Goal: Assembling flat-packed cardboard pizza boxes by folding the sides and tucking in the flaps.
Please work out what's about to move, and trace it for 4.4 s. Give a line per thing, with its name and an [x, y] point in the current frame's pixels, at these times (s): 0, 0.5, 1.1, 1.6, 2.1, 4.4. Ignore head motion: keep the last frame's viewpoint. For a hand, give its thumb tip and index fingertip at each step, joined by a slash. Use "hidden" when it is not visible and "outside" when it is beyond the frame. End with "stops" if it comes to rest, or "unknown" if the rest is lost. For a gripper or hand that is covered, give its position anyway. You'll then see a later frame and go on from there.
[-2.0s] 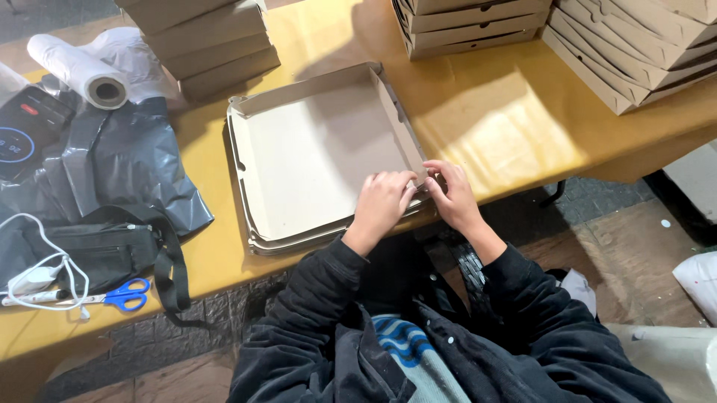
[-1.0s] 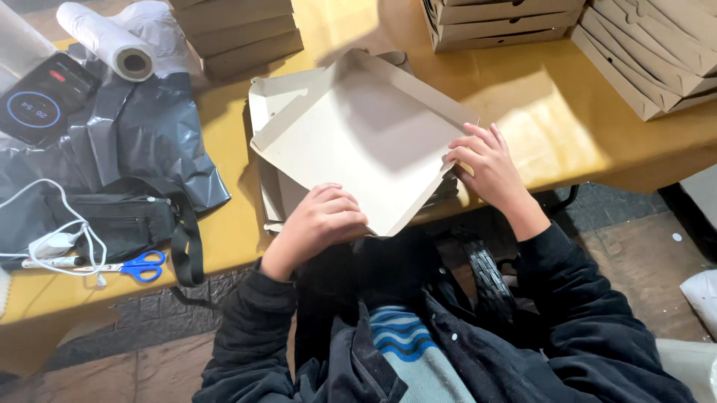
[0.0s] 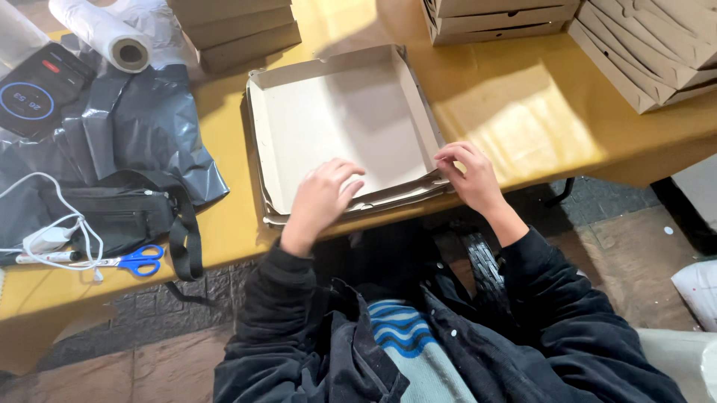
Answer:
left hand: [360, 182]/[362, 177] [425, 176]/[428, 170] [427, 171]/[430, 163] [345, 188]/[337, 177] [330, 201]/[315, 176] [328, 200]/[313, 171]
right hand: [436, 162]/[434, 157] [432, 166]/[435, 155] [448, 161]/[441, 150] [446, 160]/[440, 153] [401, 181]/[397, 160] outside

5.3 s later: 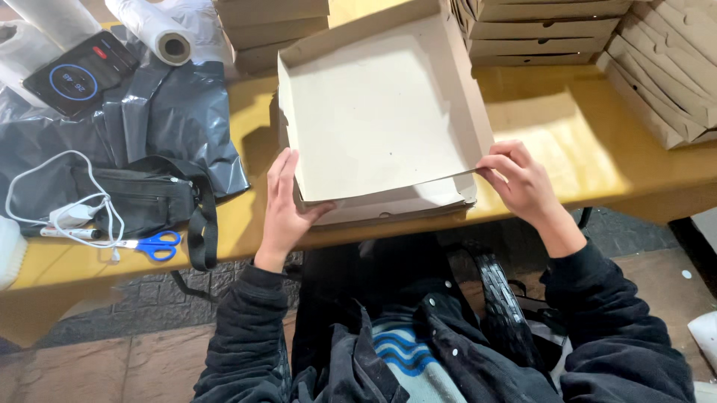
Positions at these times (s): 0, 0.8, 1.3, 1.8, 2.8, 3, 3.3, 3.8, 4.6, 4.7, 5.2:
cardboard pizza box tray: [381, 106] [379, 135] [364, 141] [367, 138] [364, 146] [360, 143] [355, 143] [350, 135] [348, 138] stops
left hand: [336, 207]/[288, 150] [384, 208]/[377, 198] [449, 191]/[453, 169] [429, 189]/[427, 182] [303, 194]/[296, 192] [291, 183]/[287, 184] [199, 111]/[185, 102] [169, 75]/[130, 68] [151, 90]/[116, 86] [138, 97]/[104, 95] [128, 109]/[88, 104]
right hand: [481, 167]/[481, 164] [462, 183]/[464, 166] [453, 187]/[456, 172] [463, 180]/[459, 166] [312, 215]/[308, 209] [311, 221]/[308, 217] [290, 231]/[285, 223] [276, 225]/[270, 216] stops

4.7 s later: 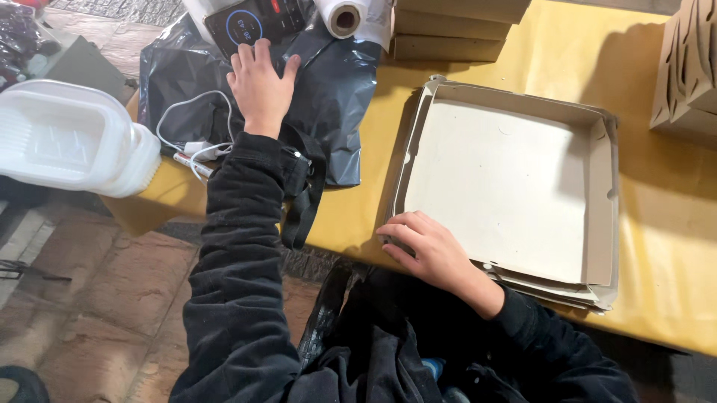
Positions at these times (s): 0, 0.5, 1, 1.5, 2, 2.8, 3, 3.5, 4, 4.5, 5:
left hand: [296, 58]/[268, 47] [283, 66]/[252, 51] [285, 60]/[253, 44] [291, 59]/[258, 39] [308, 61]/[284, 38] [330, 54]/[298, 32] [343, 77]/[316, 50] [446, 245]/[452, 203] [436, 252]/[439, 209] [461, 126]/[464, 109] [473, 104]/[465, 95]
right hand: [384, 247]/[380, 233] [382, 249]/[378, 235] [381, 249]/[377, 236] [380, 249]/[376, 235] [381, 251]/[377, 237] [393, 253]/[388, 240] [426, 244]/[420, 230] [516, 253]/[526, 223] [540, 271]/[544, 242] [502, 172]/[500, 158] [390, 71]/[385, 67]

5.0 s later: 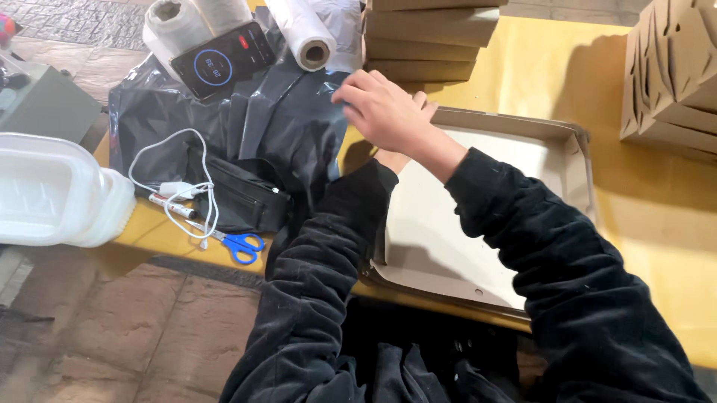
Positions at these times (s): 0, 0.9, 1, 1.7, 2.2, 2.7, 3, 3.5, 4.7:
cardboard pizza box tray: [482, 207] [492, 198] [490, 198] [487, 198] [486, 193] [488, 196] [481, 196] [463, 207] [470, 206]
left hand: [437, 128]/[429, 119] [430, 108]/[433, 112] [428, 108]/[433, 111] [423, 106]/[426, 113] [422, 105]/[427, 107] stops
right hand: [346, 111]/[342, 106] [301, 76]/[274, 49] [299, 75]/[272, 50] [316, 95]/[294, 78] [268, 91]/[252, 78] [233, 81]/[231, 56] [247, 97]/[245, 73] [421, 115]/[418, 104] [537, 156]/[542, 133]

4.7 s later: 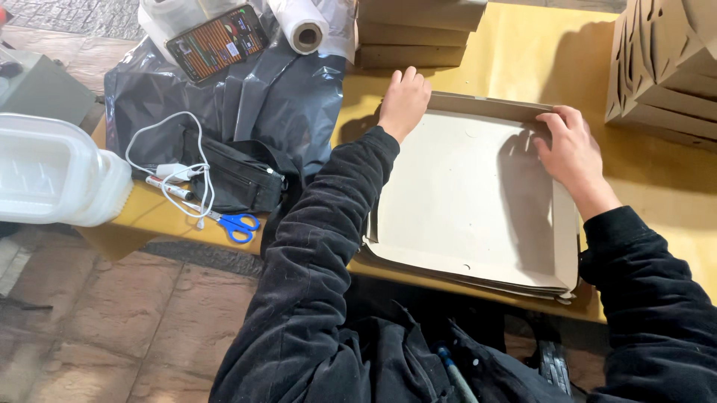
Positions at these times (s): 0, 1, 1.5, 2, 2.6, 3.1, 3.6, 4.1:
cardboard pizza box tray: [470, 190] [454, 191] [460, 189] [449, 190] stops
left hand: [418, 90]/[420, 96] [398, 92]/[395, 84] [449, 90]/[457, 84] [521, 113]/[530, 112] [536, 111]/[536, 113] [532, 114]/[533, 115] [534, 122]/[535, 118] [538, 122]/[541, 118]
right hand: [536, 140]/[541, 119] [553, 138]/[553, 121] [558, 133]/[548, 124] [539, 135]/[544, 123] [537, 134]/[542, 124] stops

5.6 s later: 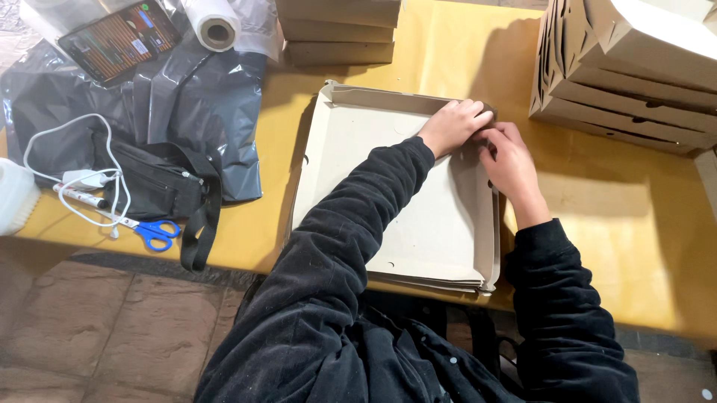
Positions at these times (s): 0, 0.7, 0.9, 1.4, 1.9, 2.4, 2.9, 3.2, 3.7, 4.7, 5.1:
cardboard pizza box tray: [403, 193] [403, 191] [403, 186] [412, 177] [418, 179] [421, 179] [422, 174] [418, 180] [420, 176] stops
left hand: [484, 126]/[484, 116] [475, 125]/[485, 116] [468, 132]/[479, 109] [390, 131]/[381, 102] [376, 132]/[368, 104] [374, 140]/[364, 116] [364, 223]/[353, 187] [368, 236]/[351, 193] [381, 236]/[377, 197] [456, 255]/[459, 235] [452, 254]/[455, 233]
right hand: [482, 149]/[480, 137] [488, 150]/[496, 136] [490, 153]/[494, 138] [489, 142]/[484, 133] [477, 139]/[479, 117] [474, 149]/[477, 130] [466, 240]/[474, 207] [461, 255]/[466, 227] [471, 253]/[472, 230] [633, 70]/[650, 83] unknown

